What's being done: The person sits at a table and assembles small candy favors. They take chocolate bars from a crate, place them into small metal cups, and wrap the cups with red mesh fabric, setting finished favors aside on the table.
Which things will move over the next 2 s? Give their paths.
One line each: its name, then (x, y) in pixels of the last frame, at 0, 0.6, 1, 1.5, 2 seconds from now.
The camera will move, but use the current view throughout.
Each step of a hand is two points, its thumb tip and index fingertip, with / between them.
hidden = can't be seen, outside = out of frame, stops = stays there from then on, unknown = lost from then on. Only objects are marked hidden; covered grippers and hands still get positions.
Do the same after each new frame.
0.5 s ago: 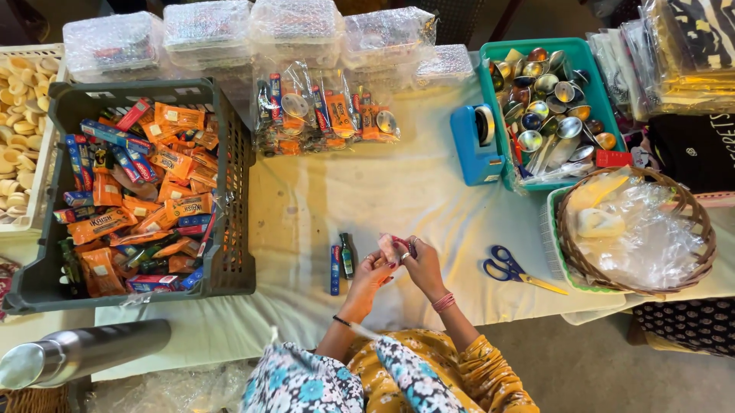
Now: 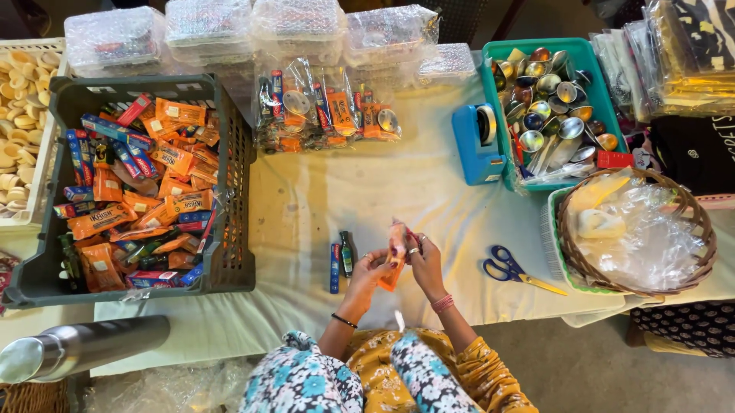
small orange wrapped packet: (394, 257) (367, 248) (391, 248) (371, 258) (382, 255)
left hand: (389, 263)/(389, 252) (367, 250)/(360, 243) (386, 264)/(387, 249) (361, 248)/(370, 244) (380, 257)/(386, 245)
right hand: (407, 240)/(403, 245) (388, 258)/(385, 260) (401, 242)/(400, 244) (389, 255)/(387, 231) (397, 246)/(394, 228)

